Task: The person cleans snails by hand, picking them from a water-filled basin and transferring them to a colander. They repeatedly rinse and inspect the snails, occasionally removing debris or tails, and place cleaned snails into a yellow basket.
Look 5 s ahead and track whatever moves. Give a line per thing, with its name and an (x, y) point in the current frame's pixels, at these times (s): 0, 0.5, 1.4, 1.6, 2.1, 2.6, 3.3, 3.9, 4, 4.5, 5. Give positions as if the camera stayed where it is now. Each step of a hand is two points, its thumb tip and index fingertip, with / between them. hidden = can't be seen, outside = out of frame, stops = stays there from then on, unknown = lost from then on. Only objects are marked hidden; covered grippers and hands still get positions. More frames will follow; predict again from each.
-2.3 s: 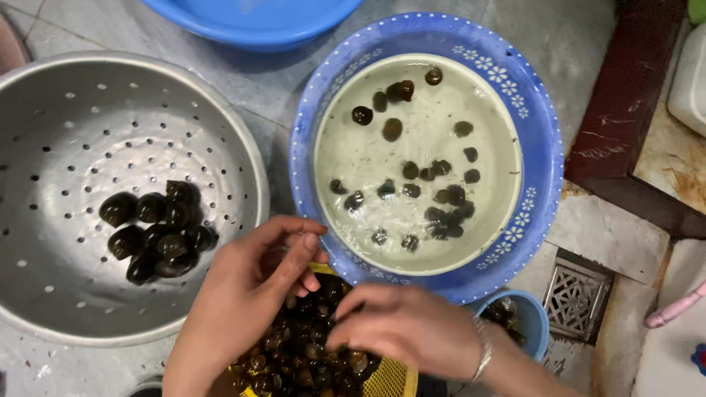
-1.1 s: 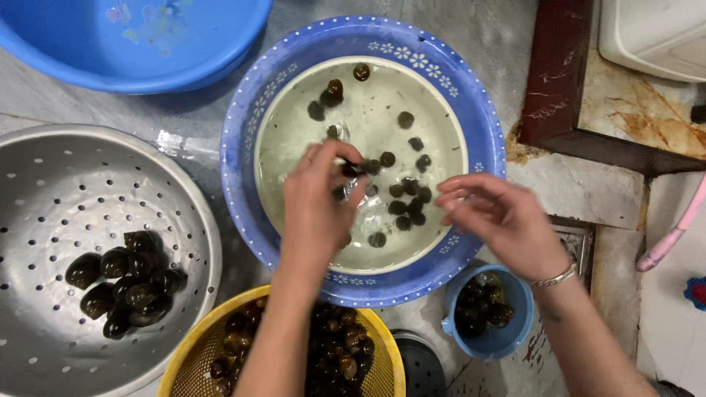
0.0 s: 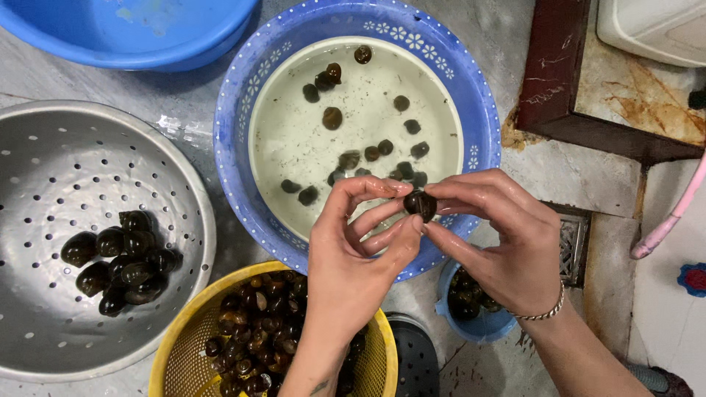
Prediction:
dark round snail: (419, 204) (413, 205) (409, 203) (412, 201) (497, 264) hidden hidden hidden hidden hidden hidden
brown glossy snail: (333, 72) (333, 72) (333, 72) (333, 72) (333, 72) (333, 72) (333, 66) (345, 154) (342, 161) (352, 164) (365, 169)
left hand: (420, 223)/(391, 199) (413, 221)/(383, 199) (396, 213)/(376, 197) (396, 210)/(381, 196) (345, 189)/(345, 183) (311, 176)/(316, 172) (312, 178)/(318, 176) (329, 171)/(310, 132) (339, 175)/(327, 142) (350, 180)/(325, 155) (363, 185)/(356, 159)
right hand: (420, 223)/(429, 192) (416, 224)/(423, 188) (414, 225)/(419, 191) (417, 227)/(419, 191) (501, 275)/(492, 254) (457, 136)/(457, 130) (320, 77)/(346, 85) (350, 153)/(331, 178) (357, 154)/(336, 200) (369, 148)/(344, 182) (382, 153)/(355, 191)

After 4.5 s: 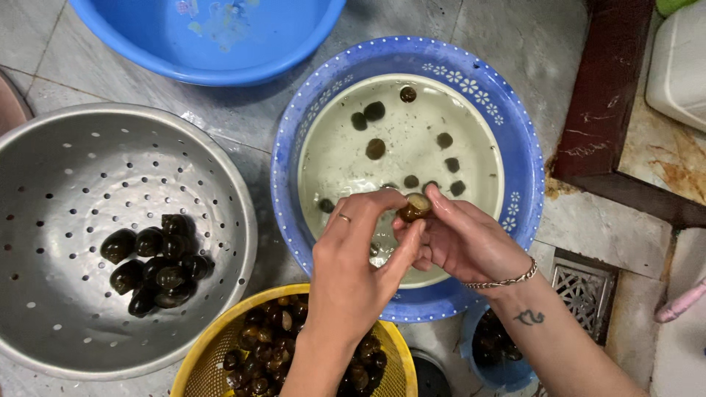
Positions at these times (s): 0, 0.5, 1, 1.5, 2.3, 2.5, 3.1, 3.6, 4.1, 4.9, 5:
brown glossy snail: (415, 206) (429, 213) (441, 206) hidden hidden hidden hidden hidden hidden hidden hidden
dark brown striped snail: (407, 95) (407, 95) (407, 95) (407, 95) (483, 135) (541, 185) (653, 300) outside outside outside outside
left hand: (420, 226)/(401, 199) (433, 233)/(429, 207) (434, 221)/(417, 193) (393, 103)/(383, 99) (486, 120)/(473, 151) (546, 170)/(535, 210) (650, 282)/(620, 286) outside outside outside/(699, 348) outside/(698, 346)
right hand: (429, 191)/(399, 220) (442, 197)/(409, 230) (453, 192)/(426, 221) (517, 342)/(517, 326) (532, 266)/(521, 240) (555, 234)/(571, 187) (642, 324)/(660, 292) outside outside outside outside

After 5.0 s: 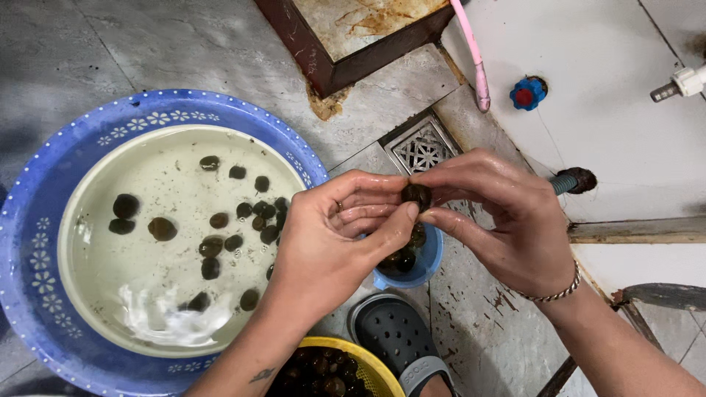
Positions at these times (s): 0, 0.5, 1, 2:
left hand: (416, 212)/(406, 190) (420, 214)/(409, 189) (403, 208)/(400, 189) (204, 364)/(205, 355)
right hand: (424, 216)/(417, 180) (428, 215)/(420, 183) (423, 219)/(414, 184) (290, 206)/(292, 196)

